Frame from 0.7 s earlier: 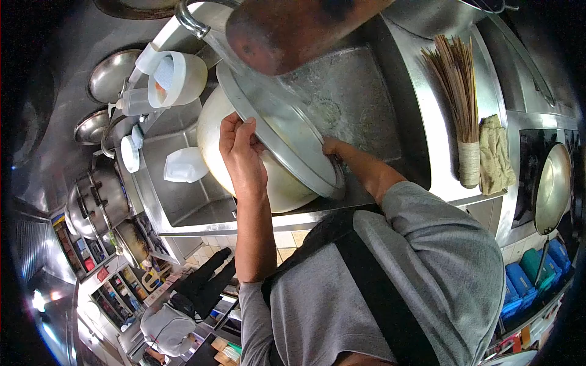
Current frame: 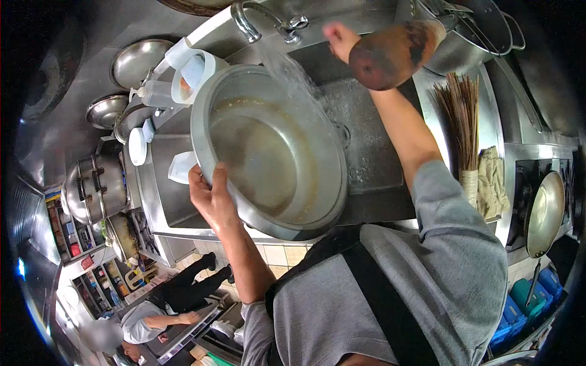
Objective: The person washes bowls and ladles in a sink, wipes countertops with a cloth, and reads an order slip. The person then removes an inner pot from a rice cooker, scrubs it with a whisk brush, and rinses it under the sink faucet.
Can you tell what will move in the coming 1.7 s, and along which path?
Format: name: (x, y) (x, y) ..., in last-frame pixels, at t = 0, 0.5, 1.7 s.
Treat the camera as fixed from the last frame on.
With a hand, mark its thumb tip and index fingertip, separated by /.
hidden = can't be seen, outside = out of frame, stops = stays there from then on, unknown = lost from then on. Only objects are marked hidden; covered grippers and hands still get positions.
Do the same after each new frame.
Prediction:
metal rice cooker inner pot: (267, 151) (212, 184) (184, 312)
chrome faucet handle: (297, 24) (298, 25) (308, 17)
round metal sink strainer: hidden (331, 192) (325, 154)
left hand: (221, 164)/(212, 162) (162, 250)/(149, 242) outside
right hand: (325, 38)/(324, 37) (300, 32)/(301, 28) (344, 152)/(344, 147)

